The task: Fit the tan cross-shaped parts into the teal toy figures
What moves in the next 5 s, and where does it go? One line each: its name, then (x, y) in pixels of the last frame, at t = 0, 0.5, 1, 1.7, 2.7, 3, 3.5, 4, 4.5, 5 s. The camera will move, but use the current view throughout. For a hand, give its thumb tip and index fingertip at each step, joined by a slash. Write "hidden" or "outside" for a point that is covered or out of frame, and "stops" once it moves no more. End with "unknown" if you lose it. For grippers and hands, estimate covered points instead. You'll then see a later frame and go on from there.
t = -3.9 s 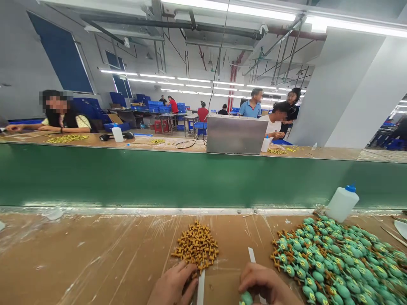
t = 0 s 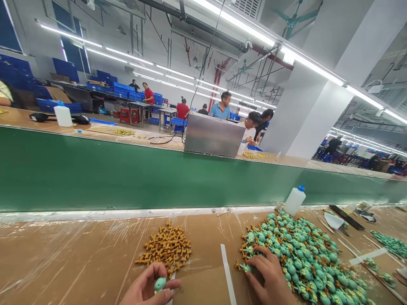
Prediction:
teal toy figure: (246, 268) (263, 298) (258, 297) (249, 257) (237, 267) (236, 270) (235, 270) (245, 262) (257, 272) hidden
teal toy figure: hidden hidden (205, 263) (216, 258) (213, 258) (214, 256) (214, 256) (215, 252) (222, 259) (224, 276)
tan cross-shaped part: (237, 265) (237, 262) (237, 262) (230, 261) (228, 263) (227, 265) (227, 263) (235, 258) (248, 267) hidden
right hand: (250, 273)/(246, 268) (259, 256)/(252, 257) outside/(248, 301) (248, 266)/(244, 256) (239, 281)/(234, 270) (238, 282)/(237, 274) (235, 280)/(236, 273) (246, 270)/(245, 265) (257, 276)/(254, 270) (228, 287)/(221, 276)

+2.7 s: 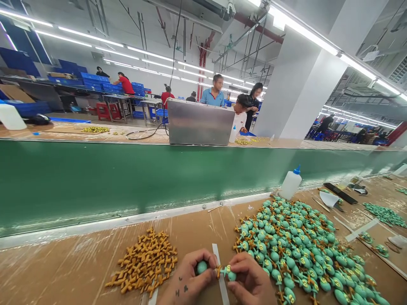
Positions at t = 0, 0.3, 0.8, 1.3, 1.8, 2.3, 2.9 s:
teal toy figure: (230, 274) (229, 275) (228, 274) (239, 265) (253, 272) hidden hidden
teal toy figure: (202, 267) (202, 265) (202, 265) (204, 258) (212, 266) (213, 290) outside
tan cross-shaped part: (218, 271) (218, 272) (218, 270) (228, 260) (243, 266) hidden hidden
left hand: (218, 273)/(212, 275) (220, 272)/(212, 272) (219, 269)/(213, 270) (211, 265)/(213, 254) (214, 274)/(212, 257) (186, 289)/(192, 270) (145, 296)/(159, 293)
right hand: (232, 287)/(228, 274) (233, 287)/(231, 276) (230, 284)/(230, 275) (241, 271)/(240, 265) (254, 272)/(249, 268) (217, 304)/(210, 288) outside

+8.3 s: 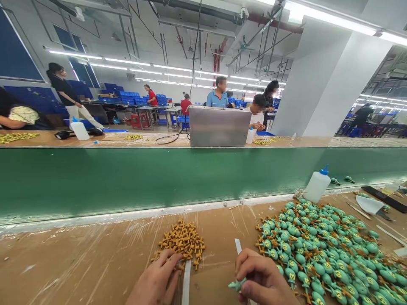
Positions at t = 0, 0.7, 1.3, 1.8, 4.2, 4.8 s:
teal toy figure: (238, 286) (233, 300) outside (234, 302) hidden hidden
tan cross-shaped part: hidden hidden (183, 272) (198, 296) hidden hidden
right hand: (243, 299)/(234, 282) outside/(226, 289) outside outside/(228, 298) outside/(198, 293) outside

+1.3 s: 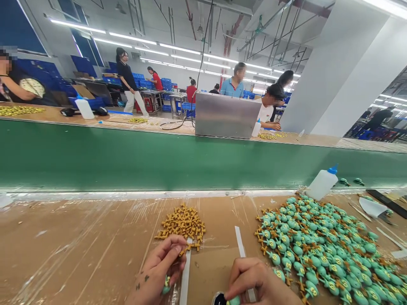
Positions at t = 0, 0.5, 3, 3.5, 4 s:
teal toy figure: (235, 301) (232, 281) hidden hidden hidden
teal toy figure: (166, 286) (175, 295) hidden (240, 290) hidden
tan cross-shaped part: (184, 251) (197, 273) hidden hidden hidden
left hand: (188, 243)/(184, 247) (201, 264)/(195, 271) unknown
right hand: outside/(221, 301) (234, 300)/(227, 277) (199, 289)/(198, 271) (238, 302)/(232, 290) outside/(223, 302)

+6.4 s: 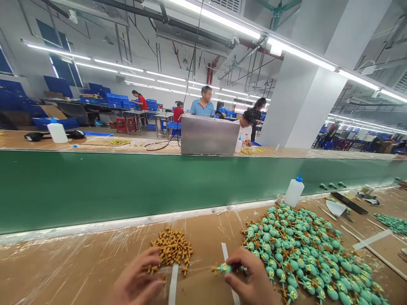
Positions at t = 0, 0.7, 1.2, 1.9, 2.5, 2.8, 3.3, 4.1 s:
teal toy figure: (225, 269) (245, 268) hidden hidden hidden hidden hidden hidden
teal toy figure: hidden hidden hidden (223, 289) outside outside (211, 295) (209, 297)
tan cross-shaped part: (215, 269) (236, 266) hidden hidden hidden hidden hidden hidden
tan cross-shaped part: hidden hidden hidden hidden hidden (182, 291) (194, 299) (197, 302)
right hand: (225, 275)/(226, 270) (255, 262)/(252, 259) outside/(205, 294) (227, 302)/(220, 289) outside outside outside/(211, 290) outside/(209, 293)

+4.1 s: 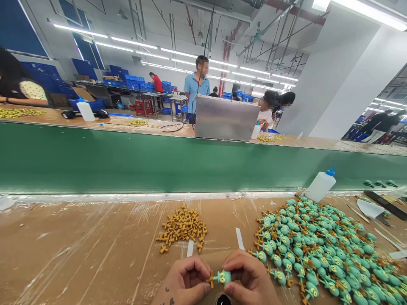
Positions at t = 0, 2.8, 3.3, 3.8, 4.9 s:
teal toy figure: hidden (238, 266) (239, 276) (239, 288) (232, 267)
left hand: (212, 288)/(205, 285) (196, 246)/(204, 244) unknown
right hand: (225, 295)/(223, 273) (247, 287)/(239, 260) unknown

